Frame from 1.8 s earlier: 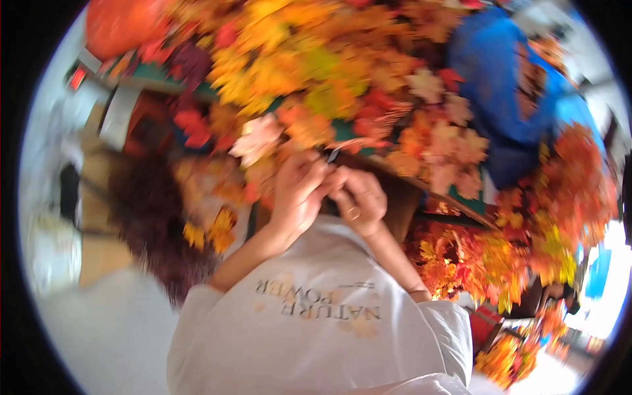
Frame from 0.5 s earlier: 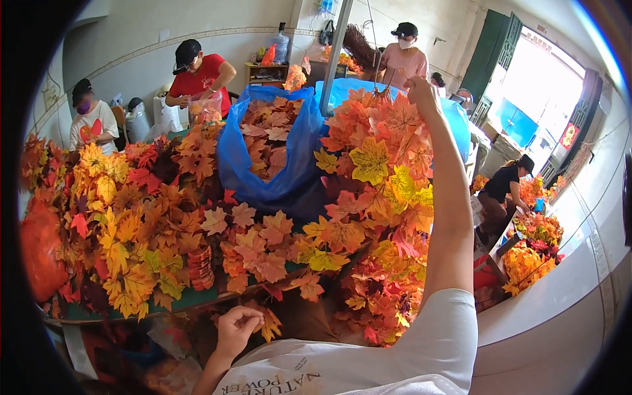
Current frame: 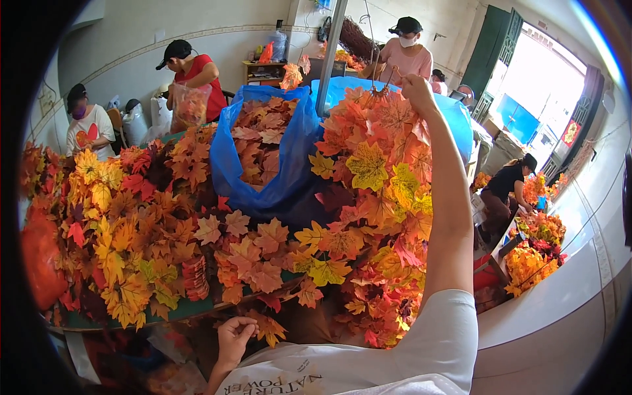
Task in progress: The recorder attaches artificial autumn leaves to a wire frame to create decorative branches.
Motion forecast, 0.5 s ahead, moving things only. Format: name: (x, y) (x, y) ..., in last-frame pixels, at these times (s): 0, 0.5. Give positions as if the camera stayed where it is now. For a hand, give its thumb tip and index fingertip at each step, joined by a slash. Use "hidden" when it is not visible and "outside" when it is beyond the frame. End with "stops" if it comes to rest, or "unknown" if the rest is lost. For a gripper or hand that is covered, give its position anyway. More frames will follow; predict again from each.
finished autumn leaf garland: (385, 183) (375, 241)
left hand: (253, 325)/(254, 322) (284, 317)/(272, 293)
right hand: (402, 78)/(398, 82) (444, 179)/(438, 173)

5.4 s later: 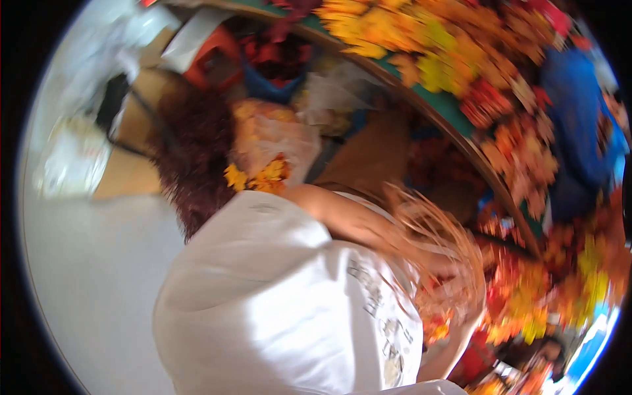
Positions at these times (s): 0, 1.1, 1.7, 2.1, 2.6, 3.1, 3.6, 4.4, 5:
tangled bundle of brown wire stems: (434, 252) (207, 88) (296, 94) (372, 123) (411, 196) (460, 296) (496, 373) outside (495, 393)
single brown wire stem with loop end: hidden hidden hidden hidden hidden hidden (447, 308) (345, 168) (375, 174)
left hand: (464, 243)/(468, 248) (272, 106)/(295, 115) (364, 190)/(371, 194) (396, 231)/(396, 221) (396, 217)/(437, 189) (447, 296)/(450, 274) (445, 317)/(407, 305) (287, 108)/(279, 106) (461, 370)/(458, 369)
right hand: (466, 290)/(473, 276) (446, 253)/(451, 259) (418, 290)/(418, 289) (462, 179)/(459, 156) (484, 217)/(477, 203) (509, 304)/(517, 288) (516, 378)/(514, 374) outside unknown

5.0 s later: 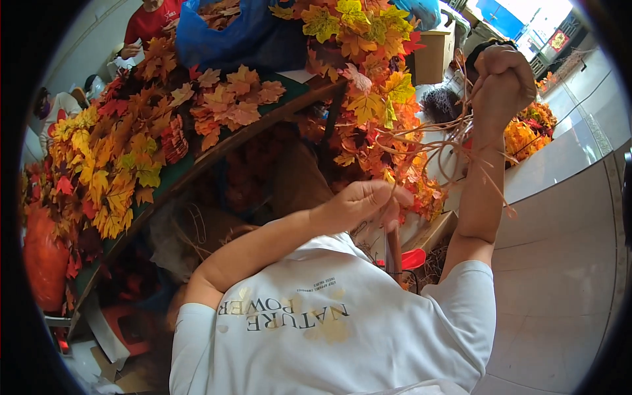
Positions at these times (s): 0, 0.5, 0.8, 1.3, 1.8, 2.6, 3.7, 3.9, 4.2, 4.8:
tangled bundle of brown wire stems: (449, 138) (470, 165) hidden hidden hidden hidden hidden hidden hidden hidden
single brown wire stem with loop end: (212, 235) (190, 204) (170, 150) (186, 154) (211, 159) (201, 168) (181, 187) (176, 178) (172, 161) (167, 156)
left hand: (379, 194)/(396, 193) (178, 166)/(194, 167) (174, 165)/(193, 159) (189, 166)/(205, 165) (212, 172)/(228, 175) (206, 174)/(208, 167) (187, 191)/(183, 188) (183, 182)/(180, 180) (180, 166)/(176, 162) (173, 158)/(170, 155)
right hand: (500, 60)/(497, 64) (507, 168)/(508, 170) (423, 197)/(422, 198) (394, 205)/(397, 206) (344, 152)/(337, 147) (221, 172)/(208, 164) (192, 93)/(184, 95) (192, 88)/(185, 90) (186, 89)/(182, 89) (190, 73)/(190, 75)

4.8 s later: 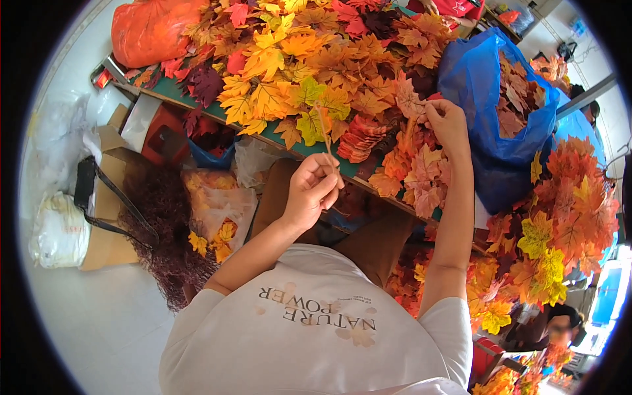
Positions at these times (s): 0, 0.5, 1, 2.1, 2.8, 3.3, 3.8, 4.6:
single brown wire stem with loop end: (332, 163) (357, 171) (355, 179) (327, 182) (270, 178) (267, 174) (304, 158) (333, 159)
orange-peach maple leaf: (325, 120) (352, 124) (354, 133) (316, 147) (263, 145) (257, 134) (259, 137) (289, 126)
pink speckled maple leaf: (409, 101) (393, 161) (384, 169) (358, 179) (294, 159) (291, 140) (296, 115) (316, 121)
yellow-green speckled maple leaf: hidden hidden hidden hidden (296, 92) (313, 79) (364, 76) (340, 119)
yellow-green speckled maple leaf: hidden hidden hidden hidden hidden hidden (397, 72) (368, 148)
left hand: (335, 173)/(335, 165) (350, 168)/(350, 150) (353, 179)/(353, 160) (324, 183)/(322, 166) (268, 174)/(268, 167) (264, 174)/(275, 161) (308, 155)/(310, 139) (335, 161)/(338, 139)
right hand: (427, 105)/(423, 104) (371, 160)/(370, 152) (370, 169)/(361, 165) (333, 182)/(337, 172) (276, 169)/(275, 168) (336, 88)/(336, 83) (389, 92)/(386, 86) (350, 153)/(345, 149)

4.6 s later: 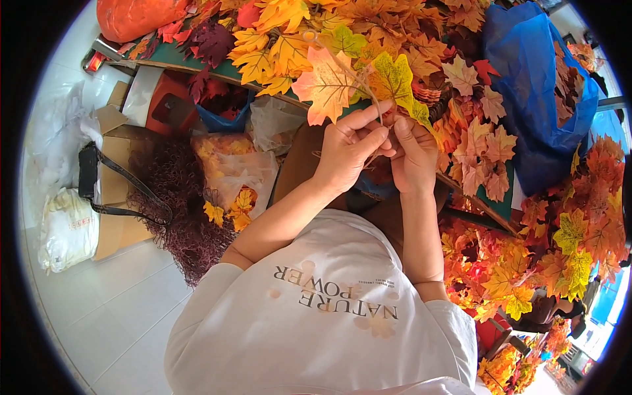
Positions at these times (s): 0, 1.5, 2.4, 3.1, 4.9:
single brown wire stem with loop end: (381, 126) (370, 125) (322, 136) (304, 152) (363, 142)
orange-peach maple leaf: (327, 84) (310, 90) (255, 139) (274, 126) (366, 105)
pink speckled maple leaf: (361, 79) (346, 83) (288, 98) (272, 80) (319, 75)
yellow-green speckled maple leaf: (392, 79) (377, 78) (312, 96) (257, 107) (310, 96)
yellow-green speckled maple leaf: (423, 117) (410, 123) (364, 130) (286, 94) (372, 78)
burnt-orange maple leaf: hidden hidden hidden (406, 39) (402, 133)
left hand: (387, 130)/(387, 102) (374, 128)/(371, 99) (320, 139)/(323, 131) (304, 150)/(308, 140) (365, 142)/(360, 124)
right hand: (402, 120)/(395, 115) (391, 117)/(380, 117) (331, 141)/(333, 137) (421, 50)/(417, 43) (378, 134)/(379, 134)

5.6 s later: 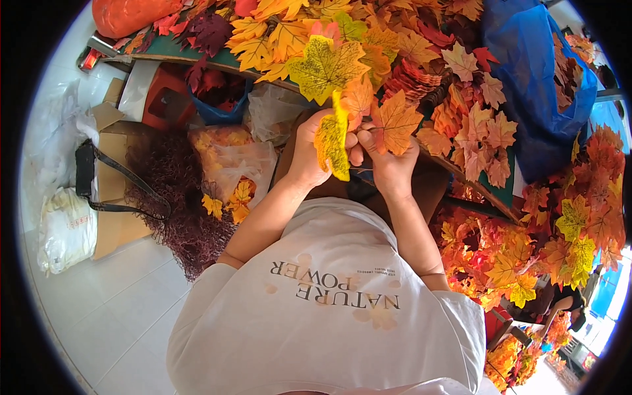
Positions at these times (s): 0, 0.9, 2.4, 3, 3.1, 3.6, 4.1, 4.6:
single brown wire stem with loop end: (355, 143) (291, 150) (322, 168) (324, 166) (324, 168) (336, 173) stops
orange-peach maple leaf: (357, 99) (227, 125) hidden hidden hidden hidden hidden hidden
pink speckled maple leaf: (326, 33) (189, 89) hidden hidden hidden hidden hidden hidden
yellow-green speckled maple leaf: (327, 67) (203, 111) (286, 104) (286, 104) (284, 106) (284, 101) (281, 101) hidden
yellow-green speckled maple leaf: (333, 138) (214, 90) (310, 109) (311, 110) (309, 112) (308, 117) (306, 120) hidden
burnt-orange maple leaf: (395, 122) (298, 86) (342, 104) (331, 93) (331, 95) (337, 90) (328, 88) hidden
orange-peach maple leaf: hidden hidden hidden (466, 60) (476, 49) (361, 96) (357, 107) (349, 111)
pink speckled maple leaf: hidden hidden hidden (487, 26) (512, 31) (379, 136) (374, 142) (372, 142)
left hand: (353, 134)/(355, 114) (256, 109)/(256, 99) (324, 158)/(326, 152) (325, 157)/(325, 149) (327, 158)/(325, 151) (336, 147)/(329, 143) (332, 148)/(326, 143) unknown
right hand: (361, 135)/(365, 125) (309, 175)/(301, 152) (467, 64)/(463, 58) (491, 58)/(488, 55) (507, 55)/(504, 50) (357, 137)/(355, 130) (352, 139)/(345, 139) (347, 141)/(339, 144)

